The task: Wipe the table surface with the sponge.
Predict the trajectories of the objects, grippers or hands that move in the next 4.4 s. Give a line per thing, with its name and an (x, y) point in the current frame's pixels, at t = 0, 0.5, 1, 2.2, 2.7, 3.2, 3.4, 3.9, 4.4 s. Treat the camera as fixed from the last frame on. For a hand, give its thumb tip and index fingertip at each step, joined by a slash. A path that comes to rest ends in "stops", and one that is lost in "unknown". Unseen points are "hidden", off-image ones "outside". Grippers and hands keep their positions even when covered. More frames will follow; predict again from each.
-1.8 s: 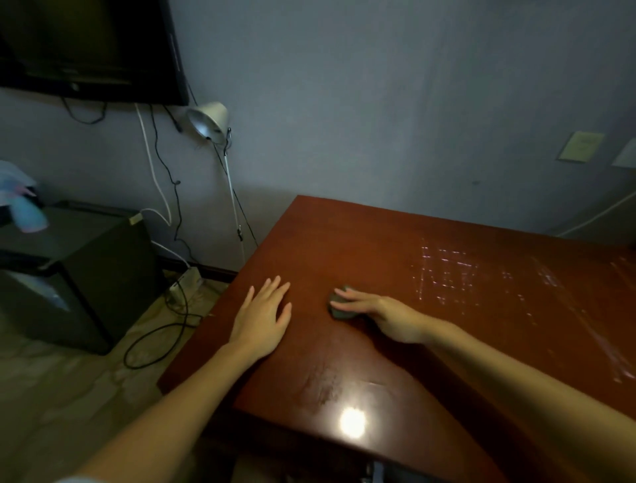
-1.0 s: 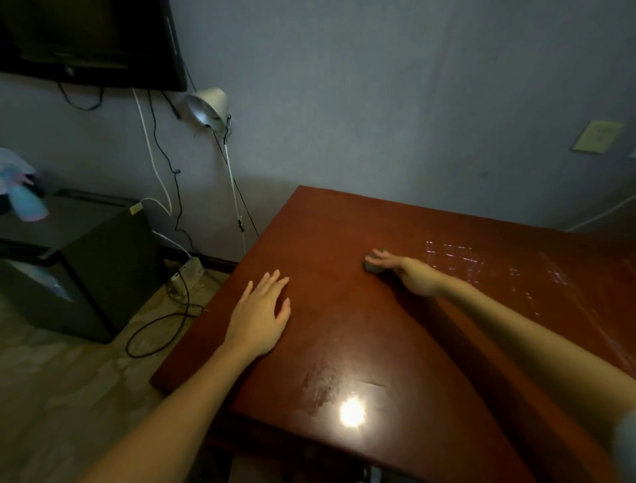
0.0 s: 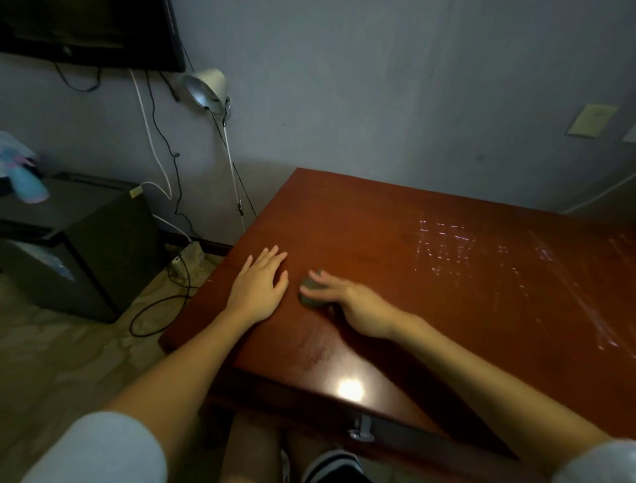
dark green sponge: (313, 293) (324, 288) (341, 313) (377, 365) (379, 343) (376, 324) (363, 356) (355, 331) (352, 296)
left hand: (285, 268)/(284, 247) (283, 270)/(283, 249) (281, 283)/(281, 261) (335, 323)/(344, 298) (336, 324)/(344, 298) (336, 324)/(343, 297) (330, 323)/(340, 292) (328, 322)/(334, 286) (332, 321)/(331, 288)
right hand: (339, 298)/(303, 283) (346, 299)/(314, 277) (369, 323)/(329, 304) (413, 387)/(364, 356) (411, 356)/(366, 332) (410, 338)/(365, 313) (401, 369)/(351, 350) (395, 345)/(345, 321) (386, 310)/(343, 285)

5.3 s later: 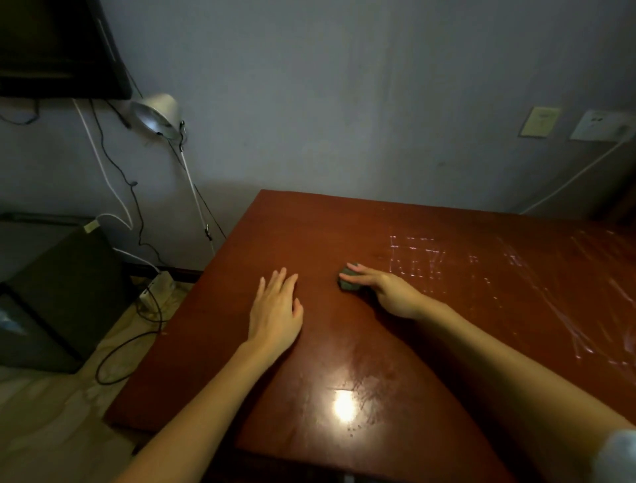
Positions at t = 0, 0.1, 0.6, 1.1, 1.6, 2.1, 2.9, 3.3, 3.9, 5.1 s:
dark green sponge: (351, 279) (335, 273) (352, 252) (354, 245) (360, 232) (346, 233) (364, 198) (334, 214) (333, 222) (308, 271)
left hand: (296, 291)/(293, 264) (295, 288)/(291, 261) (302, 276)/(297, 253) (313, 253)/(308, 234) (307, 233)/(293, 215) (308, 230)/(295, 212) (307, 229)/(295, 211) (307, 229)/(294, 211) (304, 229)/(295, 213) (277, 251)/(288, 226)
right hand: (387, 288)/(341, 270) (367, 281)/(327, 264) (385, 259)/(344, 244) (385, 252)/(346, 237) (390, 239)/(352, 225) (376, 238)/(340, 226) (382, 206)/(362, 191) (354, 214)/(330, 212) (339, 229)/(331, 211) (317, 278)/(301, 258)

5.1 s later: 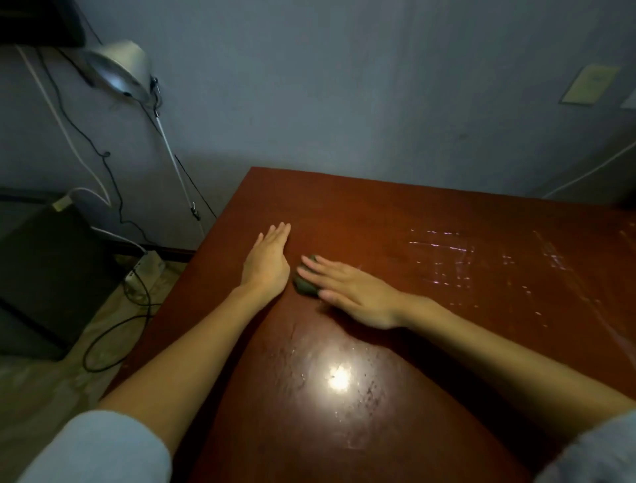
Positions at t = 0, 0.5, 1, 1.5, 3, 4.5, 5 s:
dark green sponge: (309, 278) (305, 271) (342, 286) (386, 345) (517, 472) (416, 315) (403, 298)
left hand: (271, 248)/(283, 216) (279, 269)/(281, 244) (280, 287)/(280, 259) (288, 311)/(282, 279) (377, 344)/(373, 306) (363, 280)/(353, 249) (363, 280)/(352, 249)
right hand: (320, 288)/(301, 261) (312, 283)/(300, 255) (345, 299)/(335, 267) (389, 365)/(373, 323) outside/(490, 421) (417, 336)/(404, 294) (402, 319)/(392, 280)

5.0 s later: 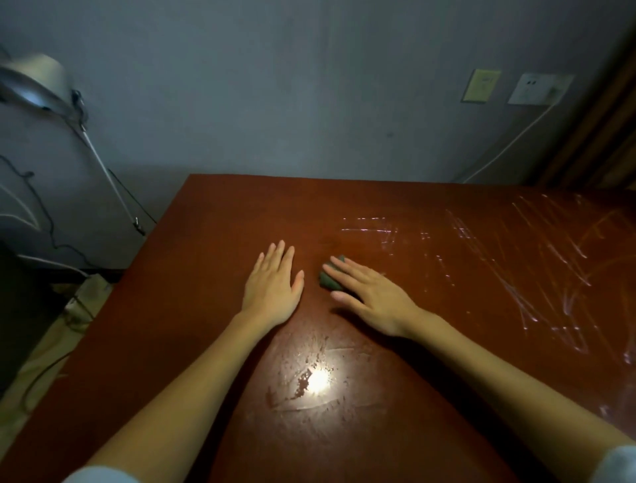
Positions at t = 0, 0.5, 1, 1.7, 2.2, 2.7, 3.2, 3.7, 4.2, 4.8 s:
dark green sponge: (334, 276) (316, 240) (331, 215) (328, 225) (317, 205) (329, 185) (363, 180) (383, 189) (368, 208) (377, 237)
left hand: (300, 266)/(289, 240) (300, 265)/(289, 238) (313, 237)/(299, 215) (304, 227)/(301, 206) (306, 221)/(301, 200) (307, 220)/(302, 199) (307, 220)/(303, 199) (306, 220)/(303, 199) (306, 221)/(302, 200) (305, 222)/(307, 206)
right hand: (333, 293)/(325, 262) (312, 253)/(310, 228) (325, 223)/(325, 204) (331, 235)/(321, 216) (317, 215)/(312, 196) (323, 191)/(327, 176) (355, 187)/(360, 173) (377, 195)/(381, 181) (370, 216)/(364, 198) (378, 250)/(369, 225)

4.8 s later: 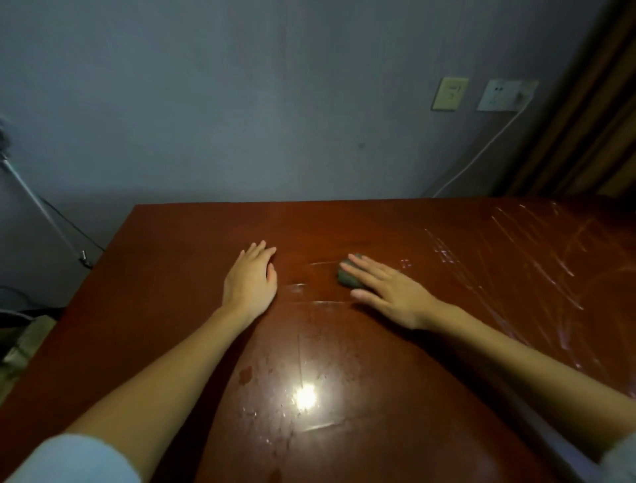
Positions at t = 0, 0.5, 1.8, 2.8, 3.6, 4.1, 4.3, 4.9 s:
dark green sponge: (352, 275) (320, 298) (379, 392) (416, 418) outside outside (574, 402) (548, 351)
left hand: (269, 258)/(272, 239) (286, 307)/(286, 281) (304, 324)/(296, 292) (321, 389)/(311, 346) (408, 393)/(414, 351) (412, 391)/(414, 348) (413, 390)/(414, 346) (401, 346)/(391, 310)
right hand: (354, 292)/(342, 259) (315, 320)/(307, 282) (377, 443)/(361, 365) (395, 453)/(399, 382) outside/(540, 452) outside/(538, 474) (561, 421)/(557, 368) (535, 364)/(539, 326)

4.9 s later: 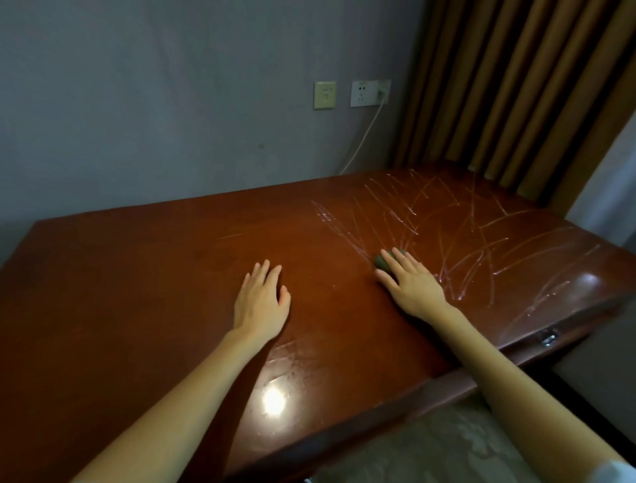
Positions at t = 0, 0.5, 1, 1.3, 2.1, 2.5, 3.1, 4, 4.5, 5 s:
dark green sponge: (387, 262) (374, 267) (343, 274) (329, 227) (294, 236) (300, 199) (310, 185) (271, 204) (282, 195) hidden
left hand: (284, 281)/(276, 258) (276, 271)/(269, 250) (264, 260)/(258, 240) (263, 254)/(256, 234) (248, 225)/(237, 210) (246, 214)/(236, 200) (247, 213)/(236, 198) (245, 212)/(236, 198) (246, 211)/(236, 198) (287, 208)/(274, 193)
right hand: (376, 271)/(383, 248) (368, 273)/(369, 252) (344, 289)/(335, 262) (318, 233)/(324, 218) (292, 250)/(286, 230) (291, 203)/(298, 193) (300, 186)/(308, 179) (275, 211)/(265, 200) (282, 198)/(280, 189) (323, 177)/(328, 172)

